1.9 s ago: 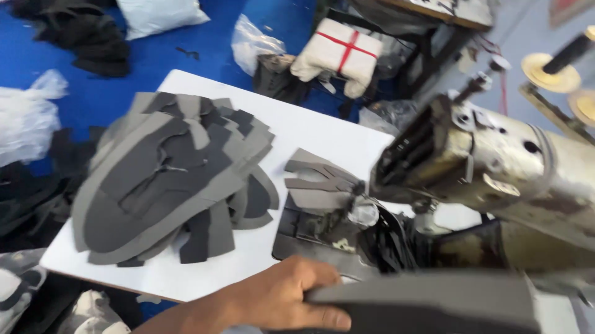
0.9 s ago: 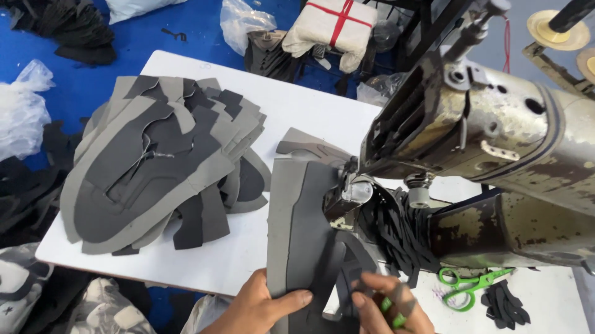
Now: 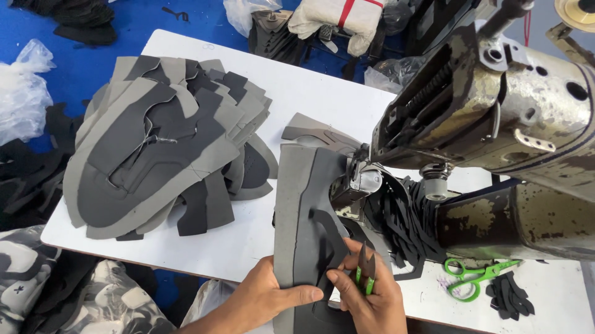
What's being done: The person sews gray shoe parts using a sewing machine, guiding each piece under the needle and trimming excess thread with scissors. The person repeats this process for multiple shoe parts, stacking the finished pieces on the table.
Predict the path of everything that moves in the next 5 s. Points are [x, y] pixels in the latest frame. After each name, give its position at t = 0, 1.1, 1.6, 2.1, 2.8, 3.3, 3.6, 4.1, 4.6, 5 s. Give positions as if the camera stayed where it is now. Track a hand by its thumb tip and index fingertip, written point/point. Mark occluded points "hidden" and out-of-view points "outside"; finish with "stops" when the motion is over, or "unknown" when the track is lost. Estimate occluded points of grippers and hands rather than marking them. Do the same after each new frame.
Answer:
gray shoe upper: [314, 246] [346, 252] [347, 251] [347, 252] [319, 246] [318, 248] [320, 244] [357, 248] [341, 251] [314, 223]
green-handled thread snips: [364, 271] [415, 302] [418, 302] [417, 301] [404, 279] [379, 254] [387, 258] [406, 283] [380, 274] [361, 239]
black angled trim strip: [333, 243] [321, 235] [322, 235] [323, 236] [333, 249] [338, 253] [337, 253] [357, 258] [332, 266] [314, 226]
left hand: [318, 293]/[319, 274] [312, 275]/[308, 257] [313, 278]/[308, 261] [313, 279]/[308, 261] [320, 295]/[320, 268] [318, 305]/[324, 273] [315, 298]/[317, 274] [347, 268]/[343, 254] [349, 242]/[345, 232] [339, 202]/[348, 198]
right hand: [334, 275]/[347, 239] [385, 293]/[396, 274] [387, 293]/[397, 275] [386, 293]/[396, 275] [374, 273]/[382, 242] [341, 256]/[349, 236] [346, 259]/[353, 244] [370, 267]/[375, 262] [349, 268]/[355, 255] [330, 231]/[336, 225]

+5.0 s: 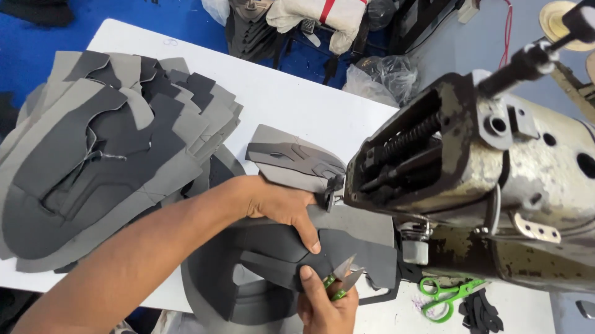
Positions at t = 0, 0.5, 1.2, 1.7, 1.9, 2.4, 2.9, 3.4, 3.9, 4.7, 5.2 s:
gray shoe upper: [288, 264] [284, 231] [281, 232] [283, 229] [283, 225] [313, 220] [341, 240] [338, 247] [341, 244] [336, 224] [335, 216]
green-handled thread snips: [341, 280] [334, 260] [353, 246] [357, 242] [359, 241] [393, 268] [438, 311] hidden hidden hidden [414, 287]
black angled trim strip: [288, 269] [280, 237] [302, 239] [305, 236] [308, 227] [324, 217] [332, 222] [332, 221] [332, 216] [334, 179] [335, 159]
left hand: [316, 250]/[328, 238] [310, 227]/[318, 220] [318, 213]/[317, 202] [312, 221]/[305, 204] [316, 212]/[324, 201] [320, 211]/[327, 201] [317, 218]/[319, 220] [326, 240]/[325, 222] [327, 242]/[323, 230] [329, 222]/[326, 212] [324, 213]/[324, 194]
right hand: [307, 270]/[314, 261] [301, 248]/[307, 247] [322, 233]/[330, 239] [331, 230]/[330, 242] [333, 223]/[326, 234] [375, 242]/[373, 245] [406, 285]/[450, 268] [387, 289]/[410, 262] [371, 293]/[409, 259] [370, 270]/[396, 246] [407, 264]/[391, 256]

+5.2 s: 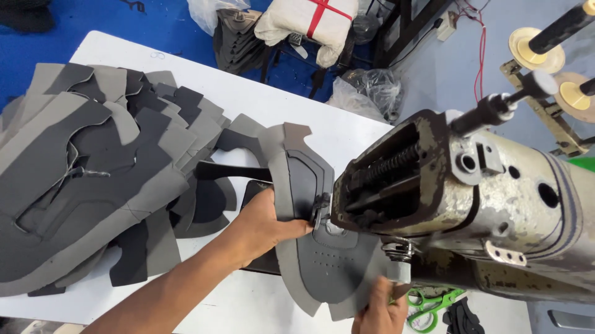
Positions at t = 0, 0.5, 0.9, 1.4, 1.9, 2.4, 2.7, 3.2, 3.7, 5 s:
gray shoe upper: [321, 232] [302, 242] [302, 242] [302, 242] [302, 242] [294, 241] [277, 252] [282, 238] [308, 228] [323, 231]
gray shoe upper: [242, 153] [240, 155] [241, 160] [180, 169] [173, 128] [218, 164] stops
green-handled thread snips: [395, 299] [328, 314] [300, 302] [267, 288] [217, 268] [338, 286] [360, 265] [356, 261] [371, 292] [383, 262]
black angled trim strip: [322, 176] [298, 188] [298, 188] [298, 188] [298, 188] hidden hidden hidden hidden hidden
left hand: [310, 227]/[311, 208] [261, 200]/[244, 158] [253, 181]/[248, 160] [212, 209]/[210, 186] [203, 172]/[200, 153] [304, 212]/[307, 178] [305, 237]/[310, 213] [303, 226]/[313, 202] [305, 262]/[303, 223] [307, 236]/[309, 196]
right hand: [389, 276]/[374, 268] [335, 295]/[324, 293] [302, 302]/[305, 292] [237, 231]/[234, 248] [205, 283]/[216, 265] [323, 267]/[340, 242] [334, 256]/[348, 235] [332, 251]/[347, 234] [347, 289]/[358, 260] [356, 259]/[365, 239]

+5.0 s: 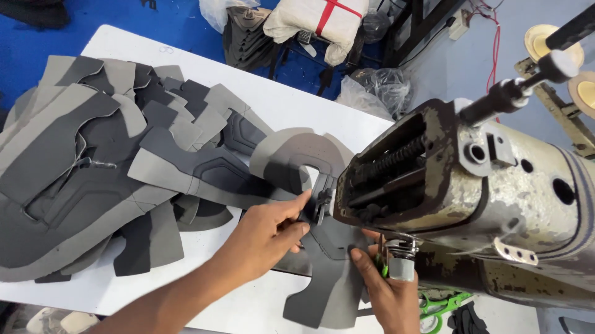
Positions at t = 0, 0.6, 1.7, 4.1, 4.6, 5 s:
gray shoe upper: [321, 223] [318, 226] [298, 214] [340, 238] stops
gray shoe upper: hidden hidden hidden [122, 262] [326, 293] [305, 294]
green-handled thread snips: [382, 258] [356, 276] [368, 257] [246, 331] [422, 319] [399, 333]
black angled trim strip: hidden hidden [398, 284] [398, 284] [391, 321] [364, 325]
left hand: [306, 229]/[309, 190] [303, 249]/[302, 198] [312, 190]/[342, 189] outside/[57, 278] [276, 320]/[274, 299] [260, 296]/[263, 283]
right hand: [355, 254]/[364, 235] [330, 267]/[343, 248] [345, 244]/[353, 233] outside [400, 320]/[408, 313] unknown

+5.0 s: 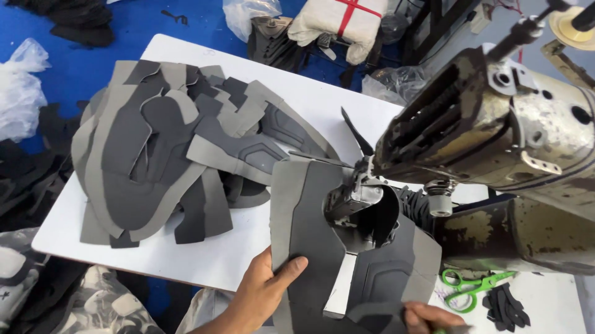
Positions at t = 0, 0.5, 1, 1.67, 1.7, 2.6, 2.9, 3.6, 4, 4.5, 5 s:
gray shoe upper: [344, 260] [336, 261] [331, 266] [325, 264] [325, 264] [324, 258] [323, 259] [322, 257] [322, 257] [328, 260] [333, 261]
green-handled thread snips: [431, 311] [390, 328] [419, 318] [357, 280] [357, 279] [365, 276] [360, 263] [356, 262] [355, 262] [414, 282] [454, 315]
black angled trim strip: [395, 306] [346, 306] [391, 291] [325, 258] [325, 257] [322, 249] [323, 248] [320, 245] [318, 244] [320, 248] [324, 249]
left hand: [304, 260]/[303, 253] [306, 294]/[313, 284] [299, 298]/[305, 285] [302, 297]/[299, 290] [303, 298]/[300, 288] [304, 298]/[302, 275] [305, 299]/[304, 266] [303, 300]/[305, 274] [303, 299]/[304, 276] [305, 293]/[302, 271] [307, 295]/[302, 272]

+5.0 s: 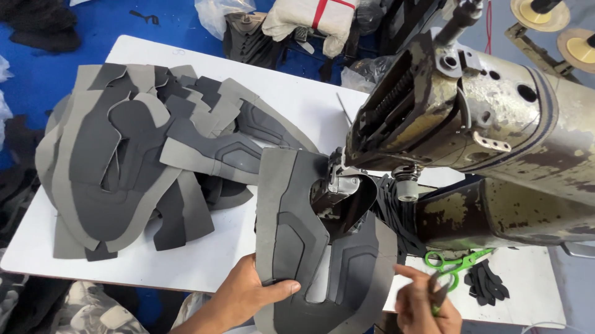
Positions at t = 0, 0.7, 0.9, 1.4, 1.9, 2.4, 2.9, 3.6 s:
gray shoe upper: [318, 252] [304, 246] [312, 247] [344, 249] [297, 244] [285, 217] [285, 195] [283, 210]
green-handled thread snips: [437, 295] [351, 249] [361, 266] [389, 292] [350, 259] [335, 239] [333, 210] [355, 213]
black angled trim strip: [307, 241] [304, 247] [308, 259] [339, 260] [297, 254] [281, 226] [284, 195] [302, 207]
left hand: [293, 287]/[288, 266] [289, 304]/[288, 280] [286, 300]/[283, 286] [331, 259]/[327, 247] [319, 222]/[318, 222] [309, 196]/[316, 193] [313, 176]/[312, 178] [313, 186]/[319, 176]
right hand: [417, 279]/[402, 273] [314, 254]/[317, 239] [322, 263]/[330, 249] [350, 272]/[357, 267] [318, 254]/[321, 241] [306, 229]/[308, 232] [304, 199]/[309, 206] [324, 203]/[340, 196]

